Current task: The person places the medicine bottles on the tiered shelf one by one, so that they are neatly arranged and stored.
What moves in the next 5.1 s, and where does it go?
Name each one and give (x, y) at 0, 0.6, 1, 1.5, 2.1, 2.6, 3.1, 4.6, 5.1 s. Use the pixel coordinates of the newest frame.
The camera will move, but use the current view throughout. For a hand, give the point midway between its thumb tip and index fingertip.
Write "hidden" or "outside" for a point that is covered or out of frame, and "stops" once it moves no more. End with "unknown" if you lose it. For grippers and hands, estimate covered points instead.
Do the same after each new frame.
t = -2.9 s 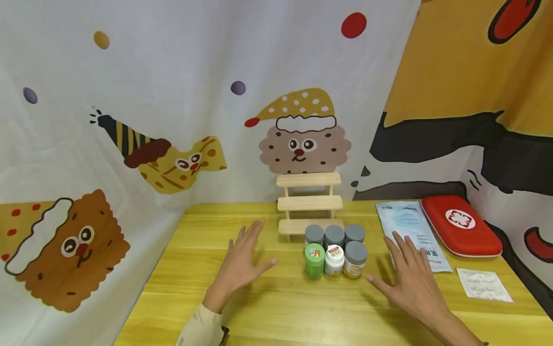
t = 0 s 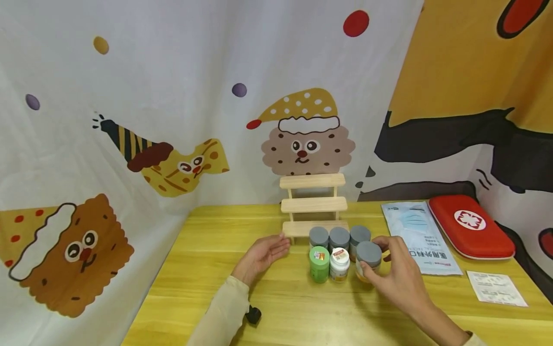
gray-capped medicine bottle: (367, 260) (365, 238) (348, 215) (324, 194) (303, 180) (294, 169) (291, 168) stops
right hand: (370, 254) (370, 231) (353, 208) (328, 188) (307, 170) (297, 158) (293, 155) (309, 178) (332, 214)

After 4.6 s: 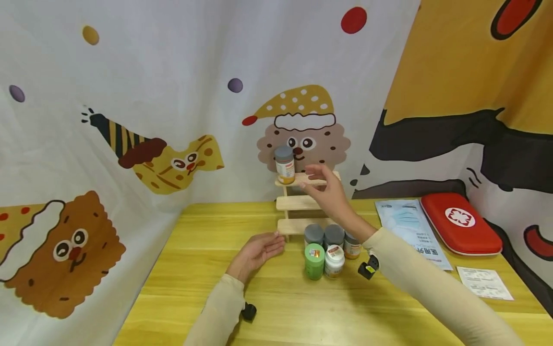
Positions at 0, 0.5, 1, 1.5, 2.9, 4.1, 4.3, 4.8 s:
white medicine bottle: (334, 260) (334, 260) (334, 260) (334, 260) (337, 263) (335, 226) (334, 210) (324, 184)
right hand: (306, 176) (328, 211) (340, 241) (339, 252) (340, 254) (341, 218) (339, 202) (329, 176)

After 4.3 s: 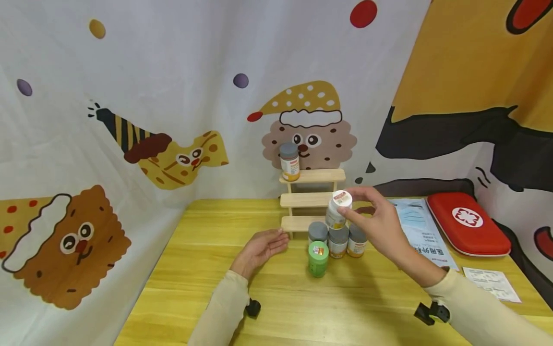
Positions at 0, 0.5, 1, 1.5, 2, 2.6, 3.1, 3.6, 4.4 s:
white medicine bottle: (339, 209) (330, 182) (318, 167) (312, 163) stops
right hand: (344, 201) (334, 174) (321, 159) (315, 153) (315, 150) (320, 153) (321, 178) (323, 218) (323, 252)

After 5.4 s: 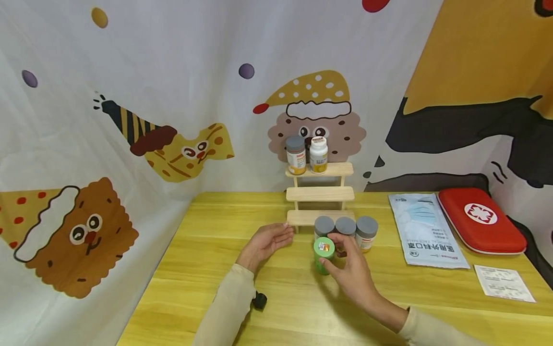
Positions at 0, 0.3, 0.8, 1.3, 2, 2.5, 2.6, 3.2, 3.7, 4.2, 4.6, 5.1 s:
green medicine bottle: (324, 256) (322, 256) (332, 243) (343, 222) (348, 184) (346, 160) (344, 160) (343, 154) stops
right hand: (326, 250) (323, 251) (334, 237) (345, 214) (352, 172) (350, 152) (349, 150) (348, 143) (347, 140) (352, 149) (359, 172) (360, 203)

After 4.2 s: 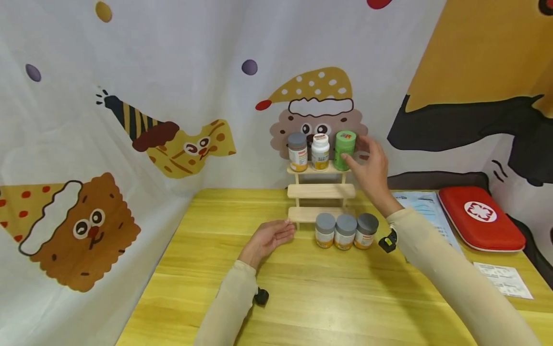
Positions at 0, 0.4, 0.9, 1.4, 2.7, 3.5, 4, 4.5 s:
gray-capped medicine bottle: (365, 232) (365, 232) (365, 232) (367, 234) (368, 230) (369, 201) (348, 186) (317, 184)
right hand: (354, 146) (361, 170) (362, 201) (367, 219) (370, 222) (371, 192) (351, 178) (321, 176)

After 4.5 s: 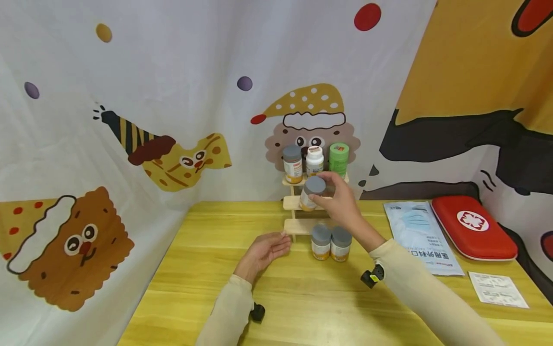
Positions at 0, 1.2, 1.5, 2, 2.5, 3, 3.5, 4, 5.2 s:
gray-capped medicine bottle: (312, 194) (294, 190) stops
right hand: (316, 186) (296, 181) (296, 180) (299, 180) (312, 194) (334, 213) (344, 234) (345, 233) (349, 232)

